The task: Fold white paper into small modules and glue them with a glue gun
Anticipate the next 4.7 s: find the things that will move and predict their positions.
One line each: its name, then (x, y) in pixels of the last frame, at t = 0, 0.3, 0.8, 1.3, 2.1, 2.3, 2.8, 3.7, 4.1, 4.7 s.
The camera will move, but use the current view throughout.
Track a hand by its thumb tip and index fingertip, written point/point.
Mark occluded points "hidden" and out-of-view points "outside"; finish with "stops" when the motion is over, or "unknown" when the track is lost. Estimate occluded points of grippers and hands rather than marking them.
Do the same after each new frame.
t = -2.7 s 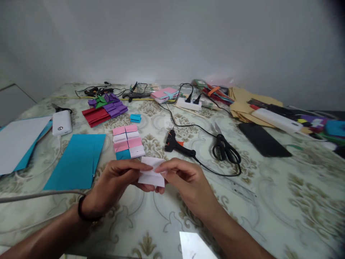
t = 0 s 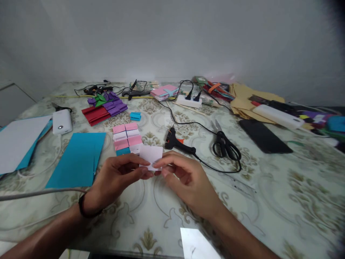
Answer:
small folded white paper: (151, 157) (152, 163) (150, 165) (148, 165) (151, 169) (151, 168) (151, 167) (149, 165) (156, 158) (157, 164)
left hand: (150, 170)/(148, 166) (152, 170)/(136, 160) (155, 172)/(152, 178) (154, 171)/(148, 180) (147, 178)/(147, 173) (151, 181)/(148, 179) (148, 173)/(139, 179) (150, 167)/(140, 158) (148, 165)/(141, 160) (149, 169)/(143, 174)
right hand: (159, 170)/(153, 170) (154, 166)/(159, 150) (150, 169)/(153, 174) (151, 169)/(153, 168) (158, 176)/(152, 172) (154, 178)/(153, 174) (153, 170)/(160, 178) (148, 169)/(155, 158) (156, 161)/(158, 157) (152, 166)/(156, 177)

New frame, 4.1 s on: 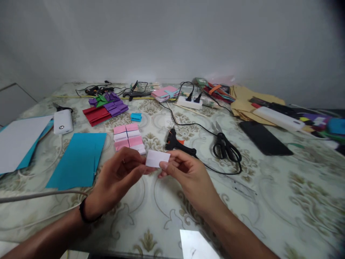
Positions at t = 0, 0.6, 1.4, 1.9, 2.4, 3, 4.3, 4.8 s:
small folded white paper: (157, 159) (158, 165) (153, 167) (151, 167) (152, 168) (150, 164) (151, 170) (151, 172)
left hand: (150, 166)/(142, 161) (150, 170)/(145, 175) (154, 170)/(147, 179) (157, 171)/(148, 180) (155, 169)/(149, 180) (157, 169)/(148, 185) (150, 167)/(148, 166) (157, 169)/(150, 181)
right hand: (158, 162)/(159, 158) (153, 167)/(157, 178) (151, 170)/(160, 185) (152, 171)/(160, 187) unknown

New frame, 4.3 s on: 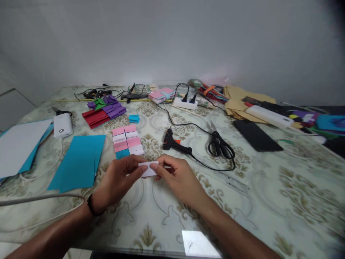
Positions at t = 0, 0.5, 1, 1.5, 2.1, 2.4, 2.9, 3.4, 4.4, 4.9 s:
small folded white paper: (149, 169) (149, 170) (149, 178) (150, 183) (150, 185) (150, 185) (147, 182) stops
black hot glue gun: (172, 143) (172, 143) (172, 143) (172, 143) (181, 145) (194, 154) (178, 181) (176, 182) (171, 184) (172, 185)
left hand: (148, 166)/(147, 165) (154, 167)/(148, 179) (152, 170)/(146, 179) (153, 193)/(157, 179) (146, 192)/(153, 181) (145, 192)/(155, 179) (144, 188)/(156, 178) (139, 182)/(151, 186) (139, 184)/(155, 178) (140, 184)/(153, 178)
right hand: (149, 164)/(155, 173) (145, 166)/(156, 177) (152, 168)/(162, 187) (176, 151)/(176, 141) (182, 152)/(182, 144) (187, 162)/(189, 162) (178, 187)/(181, 191) (176, 188)/(177, 192) (166, 188)/(175, 193) (170, 188)/(176, 194)

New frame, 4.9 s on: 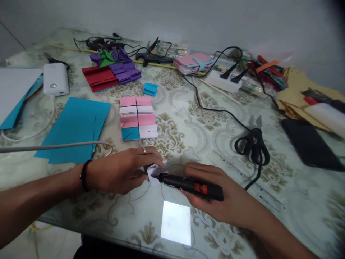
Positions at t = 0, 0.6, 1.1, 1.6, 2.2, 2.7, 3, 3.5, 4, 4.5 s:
black hot glue gun: (194, 186) (198, 184) (204, 182) (208, 179) (208, 177) (208, 180) (210, 149) (199, 149) (205, 153) (205, 153)
left hand: (146, 173)/(166, 171) (146, 174)/(166, 173) (147, 174)/(166, 171) (148, 174)/(166, 172) (147, 174)/(166, 172) (147, 175)/(168, 171) (147, 177)/(165, 174) (154, 178)/(161, 180) (155, 173)/(160, 173) (152, 168)/(153, 175)
right hand: (187, 187)/(195, 197) (192, 184)/(201, 197) (200, 182)/(201, 194) (200, 180)/(208, 189) (197, 178)/(205, 188) (201, 181)/(205, 187) (203, 156)/(208, 152) (200, 161)/(193, 158) (158, 172)/(159, 172) (159, 173)/(160, 174)

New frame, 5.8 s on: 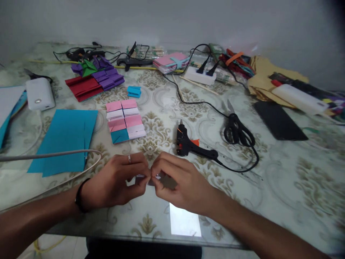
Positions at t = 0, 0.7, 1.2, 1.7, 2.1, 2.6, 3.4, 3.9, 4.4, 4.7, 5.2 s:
small folded white paper: (149, 178) (153, 178) (149, 168) (150, 174) (149, 177) (152, 170) (145, 176) (145, 176) (145, 176) (145, 176) (149, 175)
left hand: (146, 173)/(149, 182) (145, 174)/(149, 183) (140, 170)/(139, 178) (142, 171)/(146, 176) (140, 172)/(146, 178) (131, 162)/(134, 166) (143, 157)/(142, 164) (140, 154)/(138, 160) (143, 156)/(137, 168) (145, 171)/(147, 177) (144, 169)/(148, 176)
right hand: (157, 175)/(156, 181) (157, 174)/(158, 182) (172, 167)/(171, 171) (158, 171)/(158, 179) (157, 174)/(156, 184) (163, 172)/(166, 179) (172, 169)/(167, 177) (174, 164)/(175, 177) (181, 158)/(181, 169) (172, 161)/(173, 168) (160, 170)/(162, 182)

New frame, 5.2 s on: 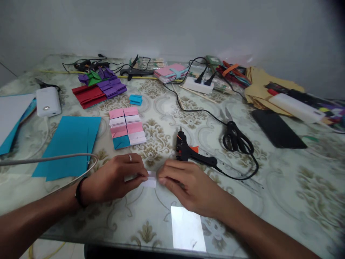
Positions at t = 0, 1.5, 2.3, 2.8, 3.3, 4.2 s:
left hand: (145, 174)/(148, 182) (145, 200)/(164, 167) (147, 218)/(171, 168) (145, 190)/(163, 170) (139, 177)/(151, 179) (143, 173)/(148, 179)
right hand: (160, 177)/(162, 188) (171, 165)/(167, 170) (164, 168)/(161, 174) (173, 161)/(172, 170) (159, 172)/(156, 177) (153, 177)/(153, 179)

